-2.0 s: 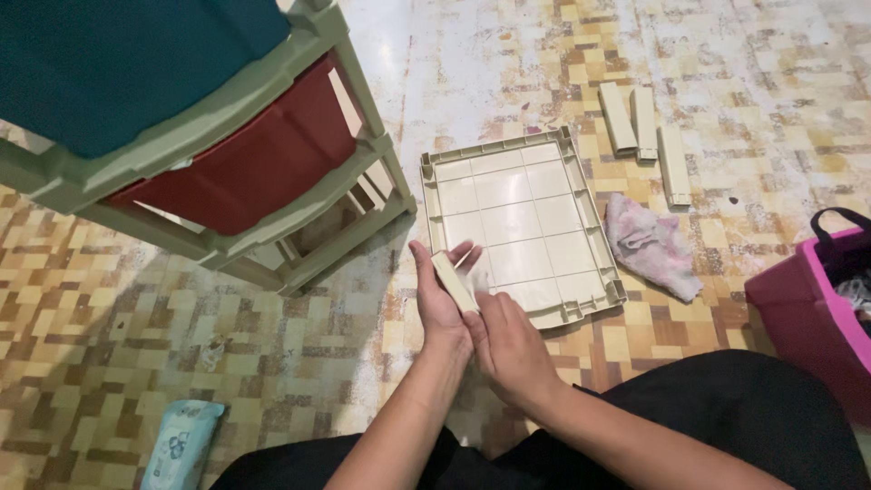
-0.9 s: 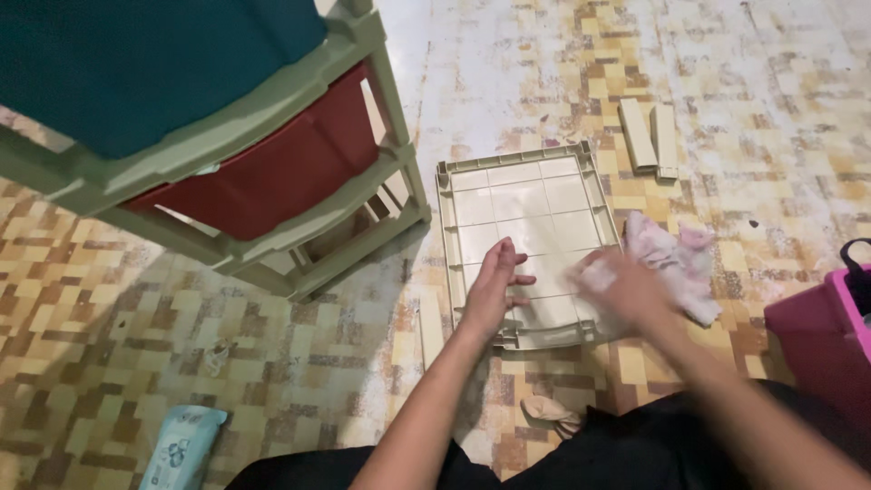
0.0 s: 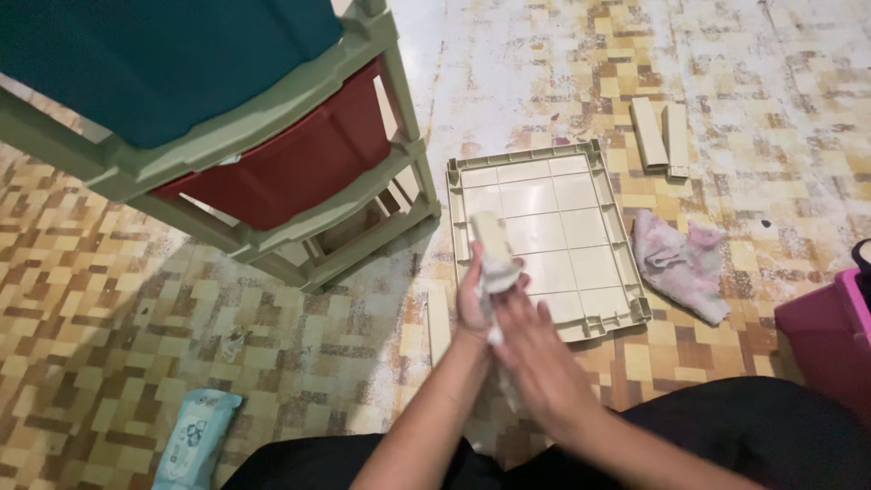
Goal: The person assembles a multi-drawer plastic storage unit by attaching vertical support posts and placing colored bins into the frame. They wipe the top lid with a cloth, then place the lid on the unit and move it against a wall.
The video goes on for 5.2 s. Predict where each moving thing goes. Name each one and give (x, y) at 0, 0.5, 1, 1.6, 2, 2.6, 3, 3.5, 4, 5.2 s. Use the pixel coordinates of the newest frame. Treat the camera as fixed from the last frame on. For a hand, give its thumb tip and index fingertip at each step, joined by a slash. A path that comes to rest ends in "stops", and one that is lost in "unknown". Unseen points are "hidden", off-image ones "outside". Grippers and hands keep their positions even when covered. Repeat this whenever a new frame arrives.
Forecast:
beige plastic support post: (493, 252) (554, 283) (502, 264) (406, 258) (399, 344) stops
beige plastic support post: (648, 133) (648, 133) (648, 133) (648, 133) (668, 131) (519, 284) (557, 333) (535, 280) (466, 214) (419, 320)
beige plastic support post: (676, 140) (676, 140) (676, 140) (676, 140) (676, 140) (676, 140) (676, 140) (676, 140) (676, 140) (474, 249)
white wet wipe: (498, 283) (576, 225) (510, 376) (648, 160) (646, 172) (564, 285) (541, 225) (555, 320) (550, 292) (564, 275)
left hand: (486, 253)/(517, 253) (530, 252)/(547, 246) (495, 234)/(495, 229) (437, 252)/(412, 252) (489, 243)/(480, 237) (499, 238)/(512, 217) (547, 261)/(565, 243) (526, 260)/(513, 224) (492, 230)/(470, 231) (453, 212)/(451, 200)
right hand: (513, 334)/(506, 286) (582, 228)/(570, 215) (520, 314)/(496, 319) (642, 163)/(663, 139) (644, 190)/(656, 173) (550, 329)/(543, 297) (561, 247)/(561, 212) (572, 258)/(548, 261) (577, 260)/(570, 266) (542, 241)/(516, 234)

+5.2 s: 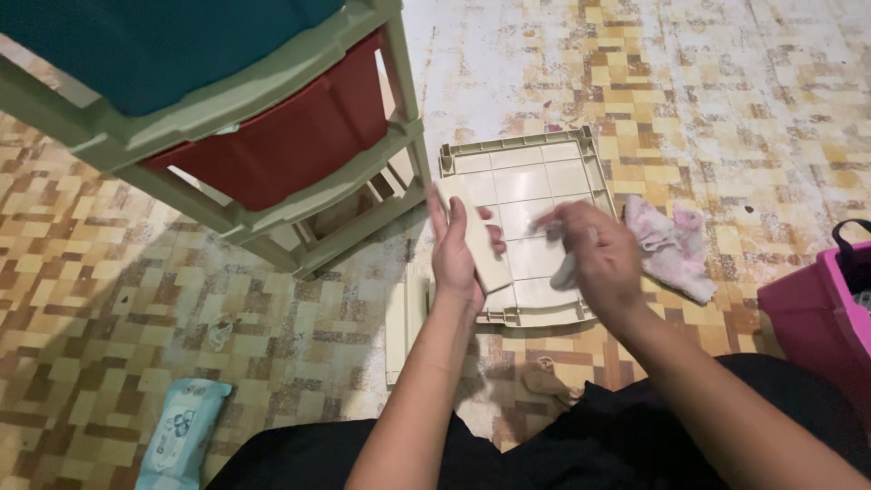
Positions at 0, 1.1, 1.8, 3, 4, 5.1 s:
beige plastic lid: (528, 225) (528, 225) (528, 225) (561, 265) (566, 259) (558, 252)
beige plastic support post: (475, 238) (506, 264) (436, 353) (422, 309) stops
white wet wipe: (563, 265) (527, 305) (516, 319) hidden (766, 254) (587, 222)
left hand: (451, 202)/(447, 191) (497, 226)/(495, 231) (444, 274)/(421, 265) (484, 261)/(460, 243) (494, 303)/(492, 309) (496, 308)/(473, 262)
right hand: (542, 231)/(515, 225) (520, 266)/(500, 262) (522, 343)/(518, 317) (503, 332)/(488, 304) (730, 264)/(753, 252) (584, 242)/(584, 235)

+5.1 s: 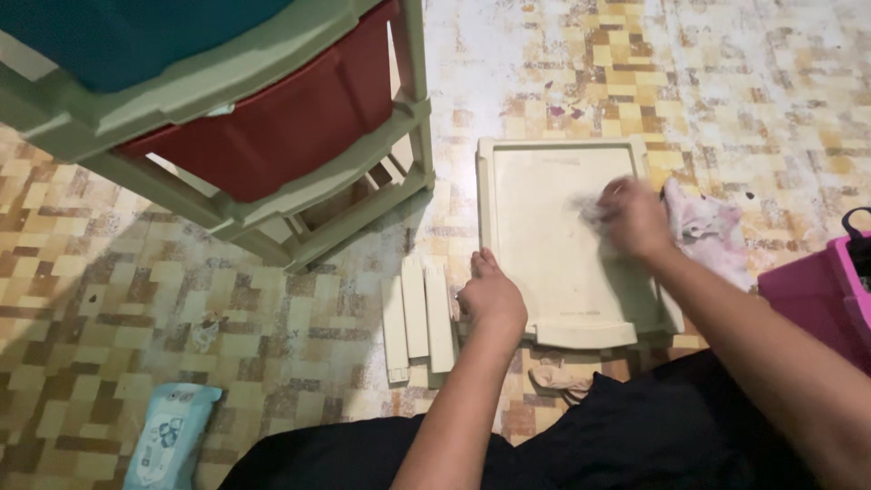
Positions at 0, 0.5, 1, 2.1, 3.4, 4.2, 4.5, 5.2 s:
beige plastic lid: (569, 241) (574, 247) (577, 253) (566, 270) (565, 269) (564, 269) (561, 267) (572, 261)
white wet wipe: (593, 210) (619, 204) (483, 319) (537, 158) (508, 184) (557, 200) (608, 174) (561, 261)
left hand: (501, 298)/(476, 252) (503, 309)/(479, 249) (460, 236)/(498, 264) (499, 248)/(473, 239) (501, 253)/(476, 223) (503, 255)/(491, 219) (491, 269)/(484, 219) (493, 265)/(489, 217)
right hand: (590, 230)/(590, 223) (610, 241)/(597, 220) (525, 323)/(487, 306) (533, 182)/(528, 163) (512, 202)/(511, 184) (557, 234)/(558, 211) (608, 215)/(593, 181) (583, 314)/(554, 285)

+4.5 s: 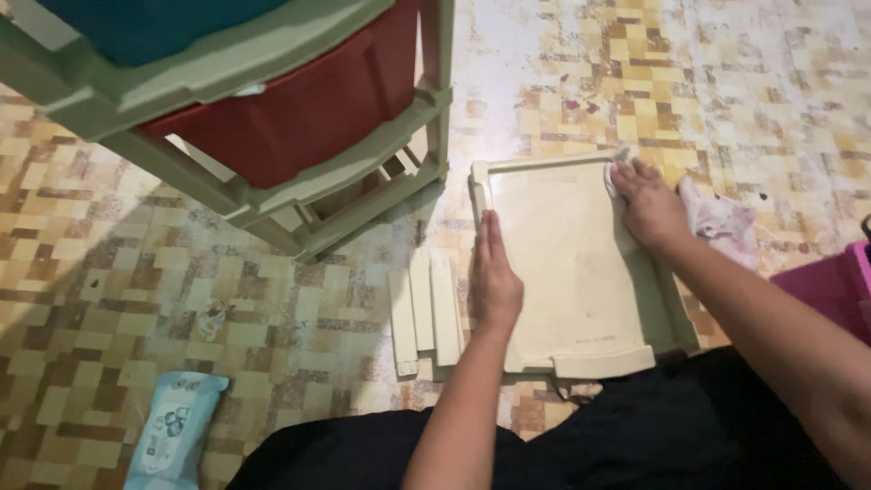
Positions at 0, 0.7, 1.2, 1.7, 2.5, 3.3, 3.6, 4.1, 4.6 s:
beige plastic lid: (572, 267) (583, 261) (577, 268) (569, 252) (571, 244) (563, 235) (571, 232) (564, 233) (587, 255)
white wet wipe: (618, 170) (568, 259) (608, 319) (597, 293) (641, 262) (641, 201) (630, 175) (587, 318) (705, 291)
left hand: (498, 266)/(492, 214) (500, 262)/(498, 213) (509, 252)/(496, 218) (508, 256)/(498, 217) (519, 249)/(507, 212) (519, 228)/(480, 194) (522, 226)/(480, 194) (518, 232)/(478, 201) (615, 351)/(618, 316)
right hand: (616, 213)/(602, 177) (589, 314)/(560, 284) (602, 329)/(600, 310) (613, 329)/(600, 319) (644, 264)/(654, 231) (654, 218)/(649, 204) (646, 192)/(635, 184) (602, 345)/(596, 325) (718, 287)/(742, 263)

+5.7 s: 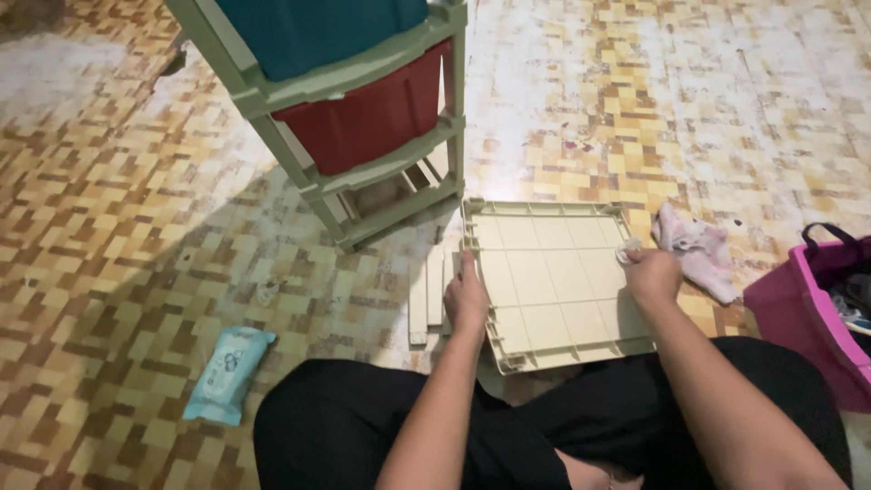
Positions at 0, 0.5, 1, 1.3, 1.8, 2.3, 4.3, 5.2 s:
beige plastic lid: (561, 283) (550, 277) (546, 251) (605, 177) (553, 239) (548, 255) (559, 284) (564, 289)
white wet wipe: (629, 252) (549, 211) (574, 300) (607, 265) (655, 275) stops
pink cloth: (697, 250) (697, 250) (697, 250) (697, 250) (679, 236) (599, 236) (560, 215) (622, 255)
left hand: (465, 254)/(473, 280) (466, 248)/(473, 269) (463, 228)/(472, 234) (566, 254)/(544, 250) (570, 331)/(561, 301) (500, 259)/(494, 256) (500, 284)/(477, 268) (509, 290)/(479, 278)
right hand: (620, 263)/(613, 256) (564, 223)/(550, 213) (585, 305)/(581, 293) (618, 269)/(609, 252) (678, 258)/(689, 242) (633, 257)/(625, 240) (538, 211)/(538, 190) (612, 268)/(633, 258)

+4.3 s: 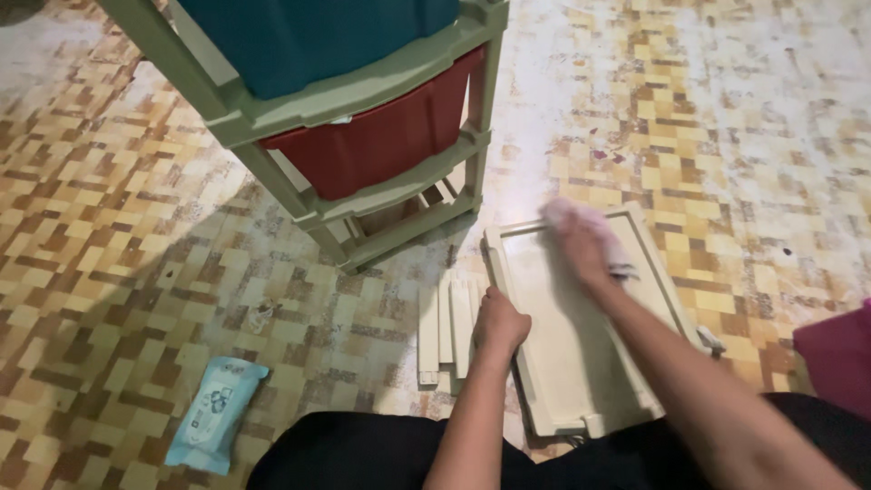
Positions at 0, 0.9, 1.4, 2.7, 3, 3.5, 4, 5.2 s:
beige plastic lid: (588, 320) (593, 324) (589, 320) (601, 305) (583, 283) (595, 269) (600, 276) (603, 246)
pink cloth: (588, 234) (661, 289) (604, 226) (519, 275) (651, 287) (560, 329) (668, 366) (661, 254)
left hand: (521, 316)/(495, 295) (531, 323)/(496, 304) (528, 315)/(506, 295) (521, 304)/(494, 276) (518, 268)/(486, 255) (521, 308)/(498, 300) (521, 299)/(499, 295) (539, 288)/(513, 249)
right hand: (564, 229)/(565, 204) (650, 307)/(673, 294) (592, 245)/(606, 218) (531, 327)/(529, 291) (663, 332)/(652, 287) (561, 368)/(537, 327) (693, 400)/(654, 353) (693, 254)/(687, 232)

